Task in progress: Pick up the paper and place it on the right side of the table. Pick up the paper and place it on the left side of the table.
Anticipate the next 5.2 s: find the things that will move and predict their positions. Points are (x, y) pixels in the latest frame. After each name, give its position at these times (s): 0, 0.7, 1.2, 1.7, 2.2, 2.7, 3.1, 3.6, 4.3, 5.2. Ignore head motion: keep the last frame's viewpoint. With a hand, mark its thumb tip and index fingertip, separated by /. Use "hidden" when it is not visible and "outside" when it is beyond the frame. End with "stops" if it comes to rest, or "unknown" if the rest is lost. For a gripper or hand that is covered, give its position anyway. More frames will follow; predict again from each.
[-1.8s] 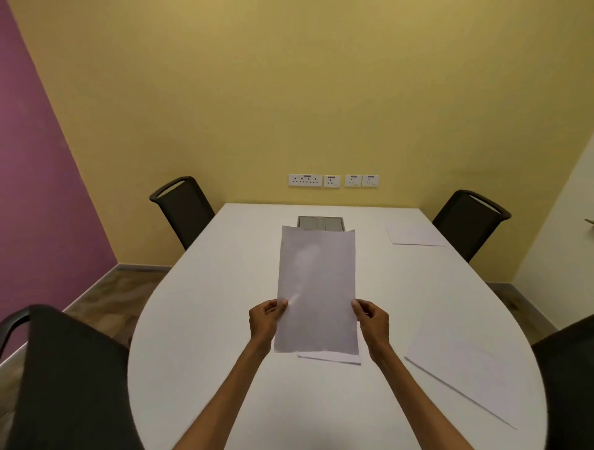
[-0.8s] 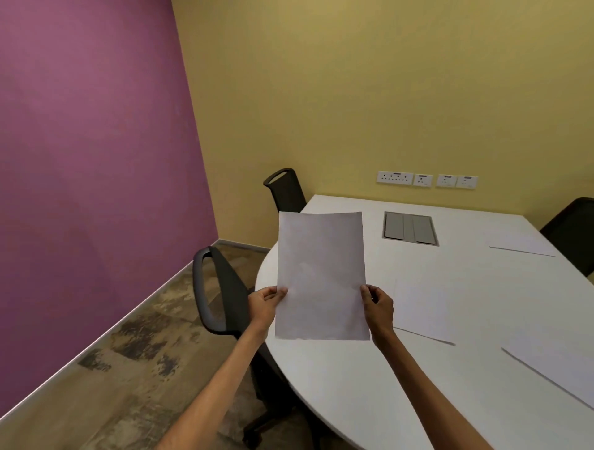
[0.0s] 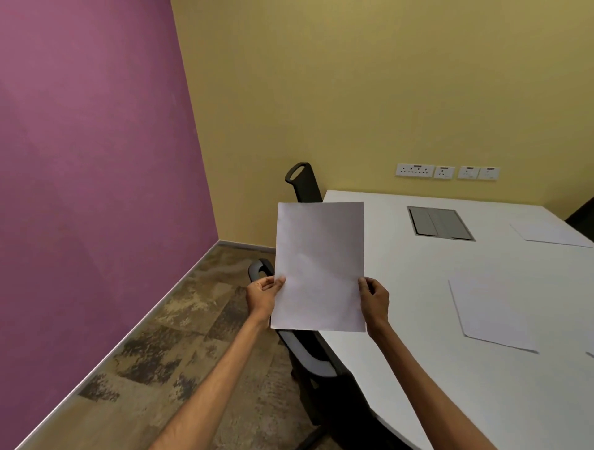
white paper sheet: (319, 266) (331, 228) (369, 256) (364, 299) (362, 319) (362, 325) stops
left hand: (284, 279)/(282, 282) (303, 225)/(302, 227) (340, 244)/(340, 248) (342, 278)/(336, 278) (341, 298)/(334, 298) (339, 302)/(334, 303) (338, 302)/(334, 302) (338, 303)/(333, 303) (354, 274)/(357, 270) (394, 280)/(401, 269)
right hand: (361, 281)/(356, 282) (357, 243)/(352, 245) (384, 271)/(381, 274) (371, 319)/(370, 324) (373, 336)/(374, 343) (374, 343)/(378, 350) (372, 343)/(383, 351) (371, 346)/(383, 352) (378, 300)/(390, 308) (447, 334)/(486, 342)

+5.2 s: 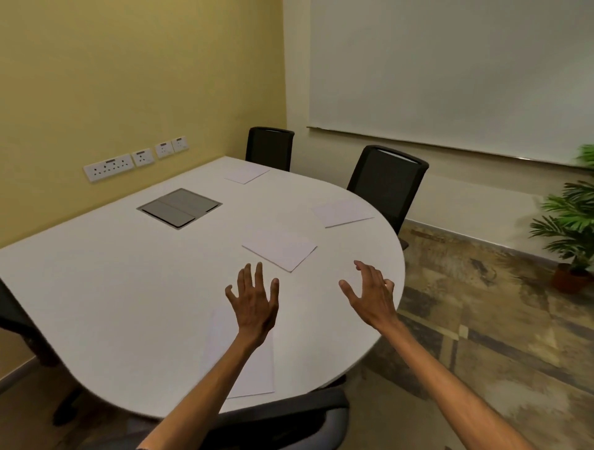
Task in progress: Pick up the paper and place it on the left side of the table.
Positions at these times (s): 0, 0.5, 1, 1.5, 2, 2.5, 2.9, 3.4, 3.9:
left hand: (273, 281)/(259, 267) (333, 278)/(312, 265) (334, 237)/(316, 231) (316, 218)/(294, 218) (301, 211)/(280, 219) (292, 237)/(272, 241) (282, 243)/(264, 250) (277, 249)/(262, 254) (280, 242)/(274, 245)
right hand: (343, 281)/(356, 263) (396, 275)/(404, 258) (388, 233)/(391, 223) (360, 204)/(360, 200) (328, 199)/(324, 201) (310, 216)/(307, 215) (300, 229)/(298, 228) (294, 236)/(293, 231) (300, 228)/(300, 228)

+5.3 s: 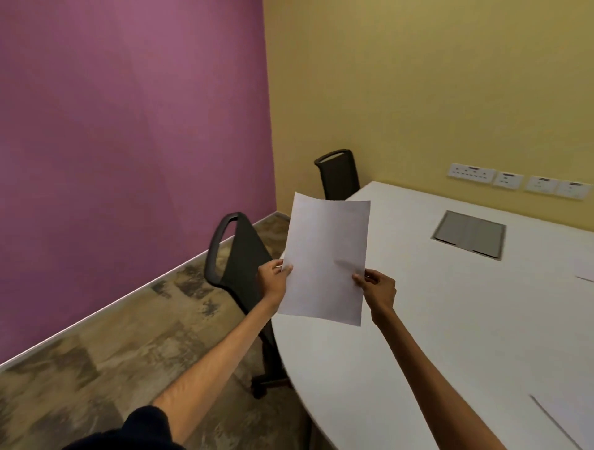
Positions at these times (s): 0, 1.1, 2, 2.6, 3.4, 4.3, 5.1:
white paper sheet: (326, 259) (161, 207) (206, 168) (228, 148) (290, 127) (352, 136) (378, 180)
left hand: (291, 267)/(290, 267) (130, 219)/(128, 224) (186, 173)/(180, 175) (214, 151)/(207, 151) (279, 128)/(274, 130) (345, 133)/(341, 137) (378, 172)/(375, 173)
right hand: (353, 279)/(358, 273) (186, 212)/(190, 213) (221, 174)/(224, 173) (239, 155)/(242, 155) (298, 133)/(301, 133) (349, 142)/(352, 142) (369, 184)/(369, 185)

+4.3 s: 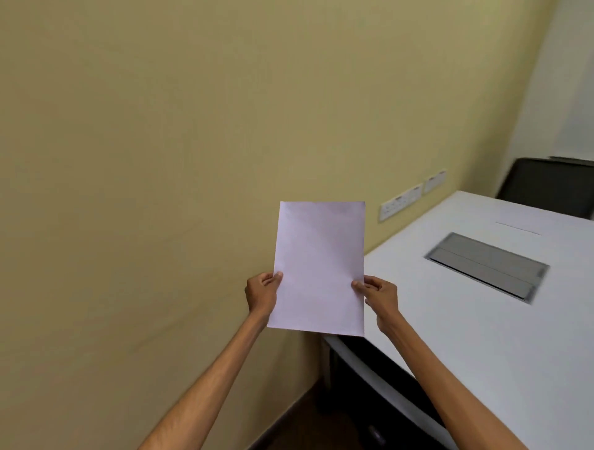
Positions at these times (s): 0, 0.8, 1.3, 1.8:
white paper sheet: (319, 267) (430, 299) (429, 326) (426, 333)
left hand: (280, 274)/(278, 290) (399, 287)/(393, 294) (401, 316)/(391, 307) (401, 321)/(391, 320)
right hand: (353, 286)/(355, 280) (455, 323)/(456, 326) (453, 350)/(456, 358) (448, 355)/(453, 363)

